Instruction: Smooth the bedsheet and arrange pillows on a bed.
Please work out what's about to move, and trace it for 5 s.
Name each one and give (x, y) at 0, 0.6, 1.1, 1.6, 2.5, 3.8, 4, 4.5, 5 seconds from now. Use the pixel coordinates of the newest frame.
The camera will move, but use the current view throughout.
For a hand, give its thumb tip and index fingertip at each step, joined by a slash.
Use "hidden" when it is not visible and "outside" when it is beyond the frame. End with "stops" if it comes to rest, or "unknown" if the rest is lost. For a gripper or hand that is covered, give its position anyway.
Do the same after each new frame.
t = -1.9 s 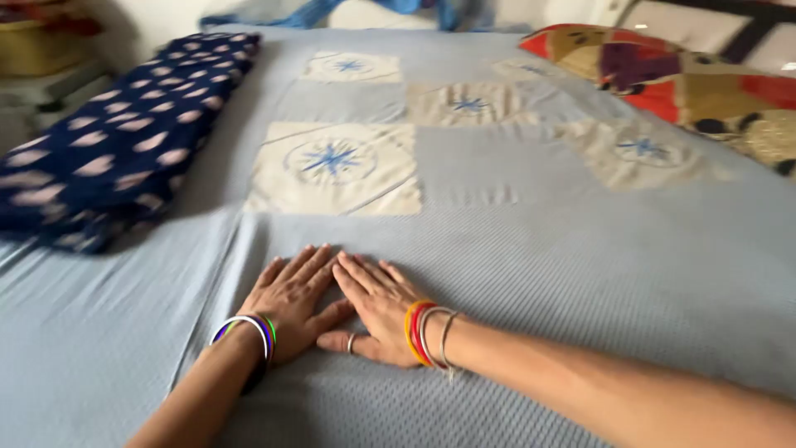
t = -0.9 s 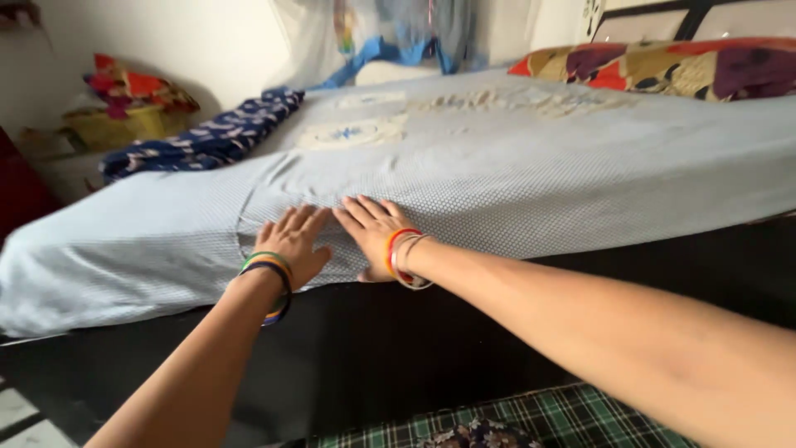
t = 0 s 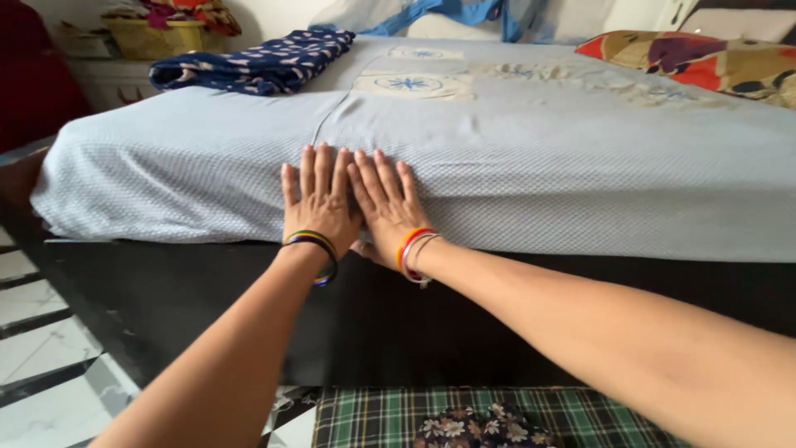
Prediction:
light blue patchwork bedsheet: (466, 134) (434, 130) (411, 126) (406, 136) (372, 138) (352, 136) (350, 131) (376, 123) (357, 134)
left hand: (360, 199)/(346, 149) (303, 259)/(295, 229) (267, 226)/(275, 222) (275, 229)/(278, 230) (73, 233)/(60, 212) (10, 145)/(71, 176) (8, 147)/(84, 163) (29, 165)/(82, 159) (53, 157)/(94, 188)
right hand: (355, 246)/(355, 163) (376, 286)/(361, 255) (321, 245)/(315, 218) (300, 246)/(316, 245) (160, 244)/(148, 226) (129, 260)/(152, 221) (108, 266)/(163, 225) (128, 294)/(153, 220) (162, 277)/(198, 235)

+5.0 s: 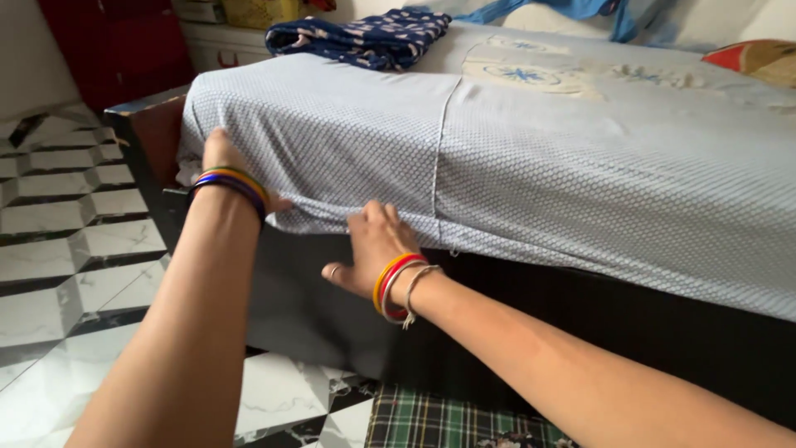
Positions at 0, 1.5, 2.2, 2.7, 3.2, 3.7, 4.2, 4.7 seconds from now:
light blue patchwork bedsheet: (547, 137) (548, 138) (559, 140) (546, 138) (534, 138) (544, 136) (582, 145) (650, 145)
left hand: (218, 128)/(238, 163) (159, 123)/(210, 117) (189, 133)/(217, 113) (276, 150)/(293, 168) (276, 154)/(303, 159) (269, 162)/(306, 143) (336, 168)/(333, 201) (641, 131)/(610, 113)
right hand: (325, 274)/(356, 230) (355, 273)/(359, 213) (364, 285)/(366, 214) (370, 283)/(387, 223) (365, 269)/(380, 209) (359, 250)/(350, 216) (484, 316)/(488, 263) (663, 165)/(679, 138)

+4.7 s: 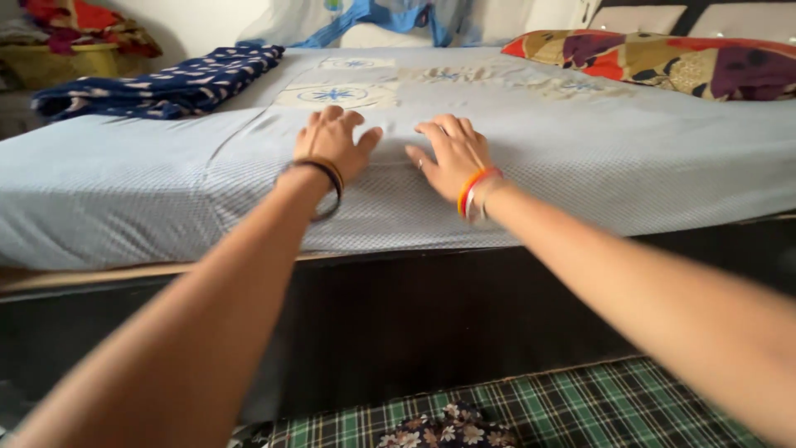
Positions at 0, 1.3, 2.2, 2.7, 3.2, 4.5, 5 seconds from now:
light blue patchwork bedsheet: (398, 139) (430, 144) (431, 152) (428, 154) (406, 142) (435, 133) (450, 145)
left hand: (378, 129)/(361, 118) (405, 241)/(410, 214) (377, 247)/(382, 245) (376, 247)/(379, 246) (407, 193)/(402, 199) (426, 185)/(422, 152) (444, 242)/(448, 183)
right hand: (412, 154)/(419, 129) (443, 241)/(444, 209) (441, 254)/(437, 252) (439, 253)/(438, 252) (415, 126)/(414, 118) (430, 188)/(434, 152) (449, 240)/(456, 179)

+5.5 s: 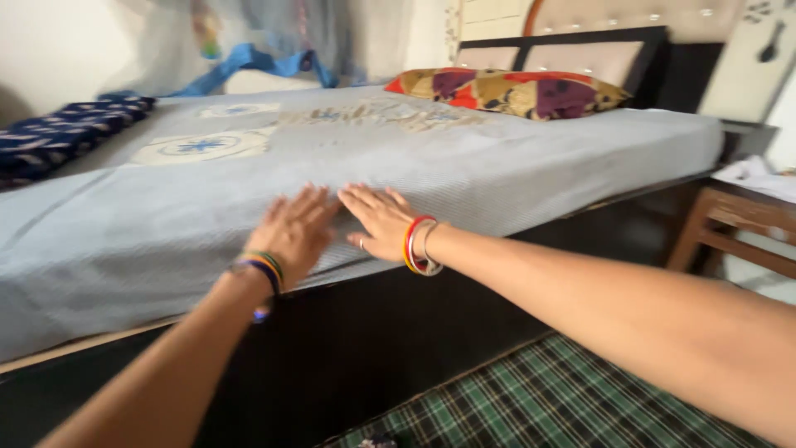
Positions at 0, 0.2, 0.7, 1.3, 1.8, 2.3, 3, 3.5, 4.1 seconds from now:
light blue patchwork bedsheet: (330, 168) (338, 158) (330, 146) (343, 149) (354, 159) (349, 166) stops
left hand: (328, 236)/(335, 199) (325, 177)/(328, 159) (344, 145)/(343, 145) (441, 192)/(452, 168) (444, 238)/(466, 212) (430, 301)/(445, 260) (362, 285)/(345, 287) (370, 280)/(343, 266) (372, 280)/(342, 276)
right hand: (353, 240)/(343, 191) (381, 204)/(381, 160) (378, 147)/(381, 130) (383, 139)/(389, 138) (425, 168)/(434, 153) (443, 210)/(461, 172) (381, 299)/(390, 269) (373, 308)/(378, 260) (373, 323)/(379, 260)

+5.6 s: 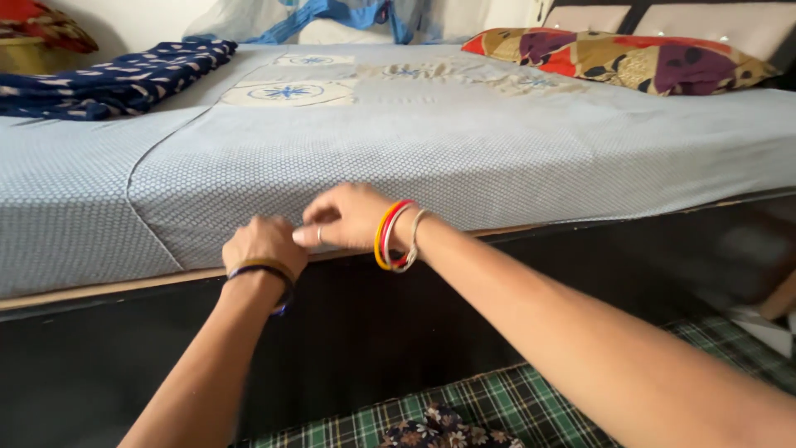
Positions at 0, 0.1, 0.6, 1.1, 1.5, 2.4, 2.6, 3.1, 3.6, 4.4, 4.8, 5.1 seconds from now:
light blue patchwork bedsheet: (392, 131) (392, 131) (392, 131) (441, 144) (468, 149) (484, 139) (475, 148) (477, 147) (511, 122) (548, 115) (516, 118) (501, 119)
left hand: (301, 237)/(288, 237) (324, 202)/(315, 207) (409, 177)/(398, 152) (516, 171)/(501, 138) (541, 188)/(524, 142) (564, 187)/(573, 135) (577, 127)/(554, 124) (583, 160)/(575, 150) (611, 178)/(608, 165) (619, 167)/(613, 155) (556, 144)/(537, 138) (551, 144)/(544, 146)
right hand: (301, 246)/(311, 223) (313, 212)/(317, 196) (410, 167)/(406, 152) (523, 168)/(503, 160) (533, 176)/(532, 163) (591, 182)/(607, 137) (595, 150)/(596, 139) (584, 163)/(586, 152) (620, 167)/(637, 156) (628, 164)/(642, 155) (581, 144)/(585, 137) (569, 148)/(576, 143)

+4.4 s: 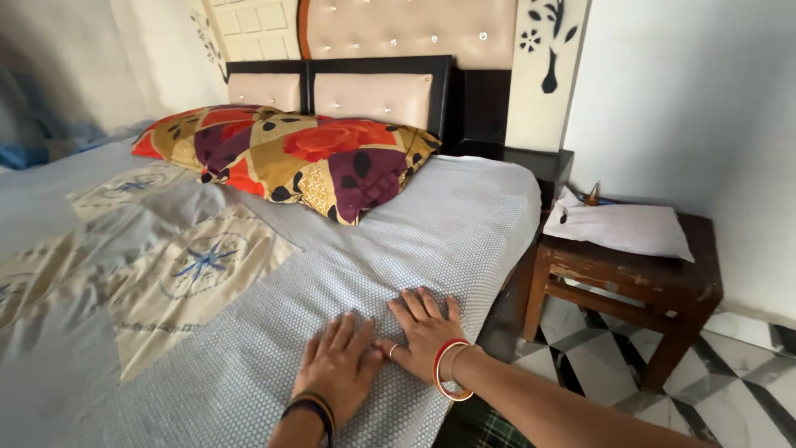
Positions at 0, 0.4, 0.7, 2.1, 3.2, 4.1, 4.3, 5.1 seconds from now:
light blue patchwork bedsheet: (230, 317) (189, 312) (172, 307) (22, 321) (56, 326) (42, 344) (68, 336) (262, 279)
left hand: (371, 353)/(359, 320) (279, 323)/(250, 319) (275, 315)/(270, 316) (170, 319)/(144, 310) (285, 293)/(253, 277) (247, 325)/(224, 304) (296, 313)/(276, 290) (428, 254)/(416, 232)
right hand: (382, 345)/(394, 301) (312, 315)/(314, 291) (304, 308)/(312, 292) (176, 289)/(171, 264) (312, 256)/(328, 230) (276, 315)/(293, 281) (323, 297)/(338, 265) (432, 247)/(437, 225)

